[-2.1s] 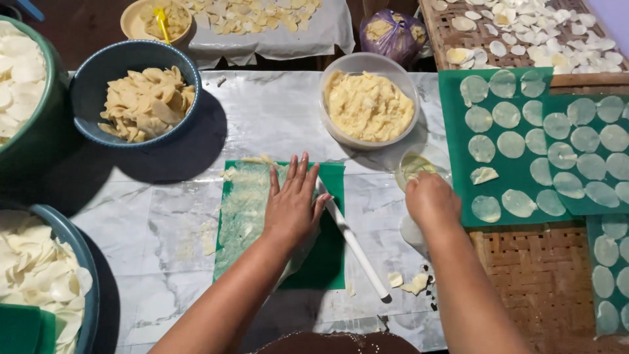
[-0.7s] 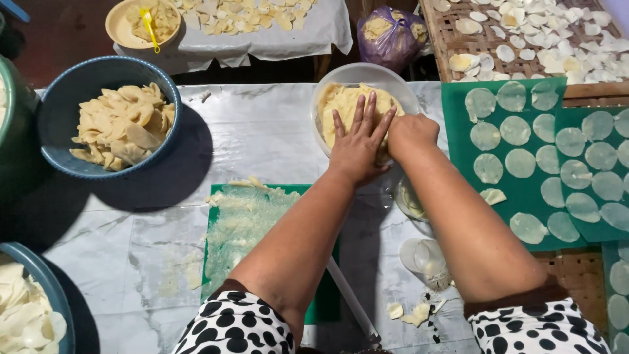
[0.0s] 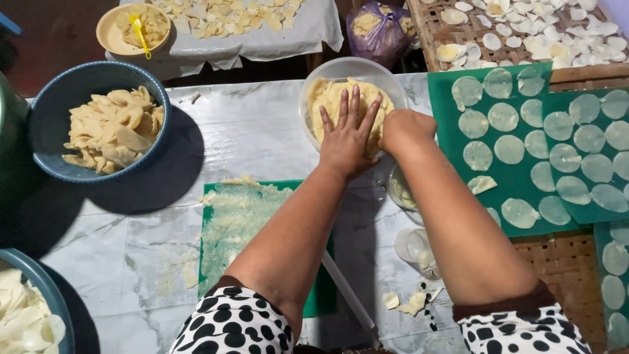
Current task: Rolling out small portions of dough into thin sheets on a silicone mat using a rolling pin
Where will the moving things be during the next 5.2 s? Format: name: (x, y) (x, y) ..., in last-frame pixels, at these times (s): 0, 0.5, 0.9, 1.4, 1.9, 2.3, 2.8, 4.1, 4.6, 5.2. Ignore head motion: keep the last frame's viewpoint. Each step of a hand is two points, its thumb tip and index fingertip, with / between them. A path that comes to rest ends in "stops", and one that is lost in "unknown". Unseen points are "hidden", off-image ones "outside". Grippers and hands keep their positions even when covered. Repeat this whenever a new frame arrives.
white rolling pin: (338, 275) (338, 275) (338, 275) (338, 275) (337, 265) (321, 282) (323, 287) (311, 271) (304, 292) (294, 273)
small portion of yellow dough: hidden (363, 224) (317, 253) (323, 253) (319, 250) (315, 254) (316, 251) (313, 246) stops
left hand: (376, 159)/(378, 96) (351, 164)/(344, 115) (304, 257)/(303, 232) (325, 257)/(325, 249) (318, 251)/(309, 241) (297, 259)/(296, 237) (298, 231)/(287, 201) (286, 214)/(265, 187) (286, 222)/(268, 193) (286, 206)/(267, 175)
right hand: (386, 126)/(394, 126) (388, 240)/(368, 208) (324, 266)/(326, 250) (329, 258)/(325, 255) (360, 259)/(362, 230) (362, 259)/(351, 237) (338, 249)/(335, 225) (329, 231)/(342, 206) (339, 259)/(336, 231) (327, 218)/(345, 191)

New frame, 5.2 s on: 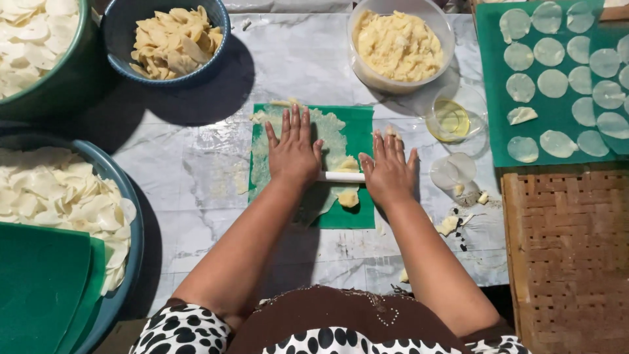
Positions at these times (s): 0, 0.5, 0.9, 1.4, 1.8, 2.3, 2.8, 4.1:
white rolling pin: (344, 177) (346, 174) (346, 177) (343, 172) (349, 188) (342, 189) (342, 190) (341, 179)
left hand: (322, 144)/(305, 115) (326, 148)/(311, 118) (325, 156)/(312, 126) (321, 141)/(306, 112) (323, 170)/(312, 139) (316, 167)/(306, 135) (313, 160)/(301, 131) (318, 146)/(303, 117)
right hand: (359, 159)/(376, 138) (373, 188)/(368, 167) (361, 173)/(378, 149) (358, 160)/(377, 135) (379, 198)/(370, 179) (356, 189)/(372, 161) (363, 195)/(366, 175) (360, 166)/(372, 138)

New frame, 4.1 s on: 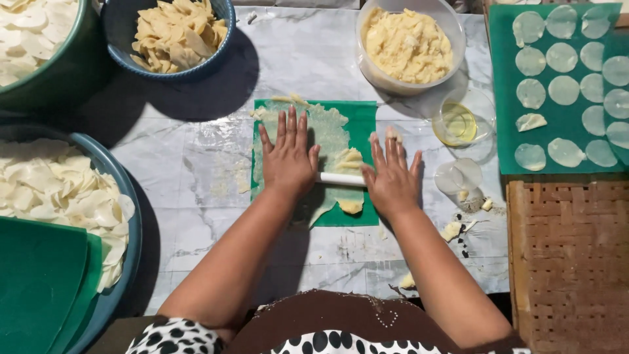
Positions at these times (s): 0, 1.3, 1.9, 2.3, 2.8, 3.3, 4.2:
white rolling pin: (342, 179) (337, 199) (334, 180) (341, 197) (340, 182) (344, 191) (347, 169)
left hand: (319, 145)/(304, 115) (304, 177)/(287, 150) (300, 141)/(278, 115) (302, 174)/(281, 149) (315, 184)/(298, 158) (311, 198)/(305, 168) (317, 157)/(306, 133)
right hand: (362, 166)/(374, 137) (353, 201)/(369, 170) (354, 158)/(370, 130) (359, 197)/(375, 165) (353, 196)/(369, 163) (371, 206)/(370, 180) (362, 179)/(375, 155)

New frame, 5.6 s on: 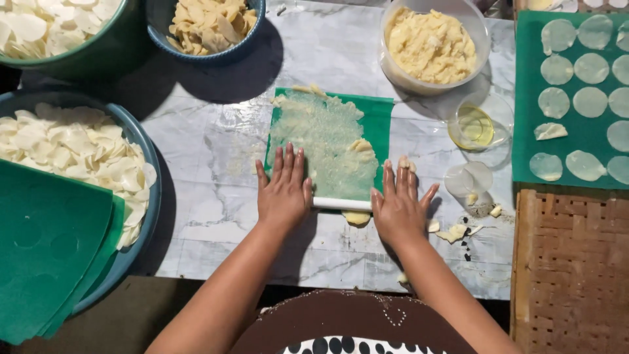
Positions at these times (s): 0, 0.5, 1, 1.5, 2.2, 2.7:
white rolling pin: (344, 205) (343, 221) (353, 187) (351, 155) (348, 138) (348, 141)
small portion of yellow dough: (359, 181) (360, 193) (365, 198) (355, 189) (349, 183) (353, 184)
left hand: (312, 177)/(301, 148) (307, 220)/(301, 189) (311, 187)/(316, 167) (334, 123)/(321, 96) (328, 140)/(317, 112) (325, 136)/(317, 107)
right hand: (372, 189)/(388, 162) (373, 228)/(378, 201) (383, 204)/(387, 171) (368, 136)/(386, 110) (346, 169)/(368, 137) (353, 170)/(377, 138)

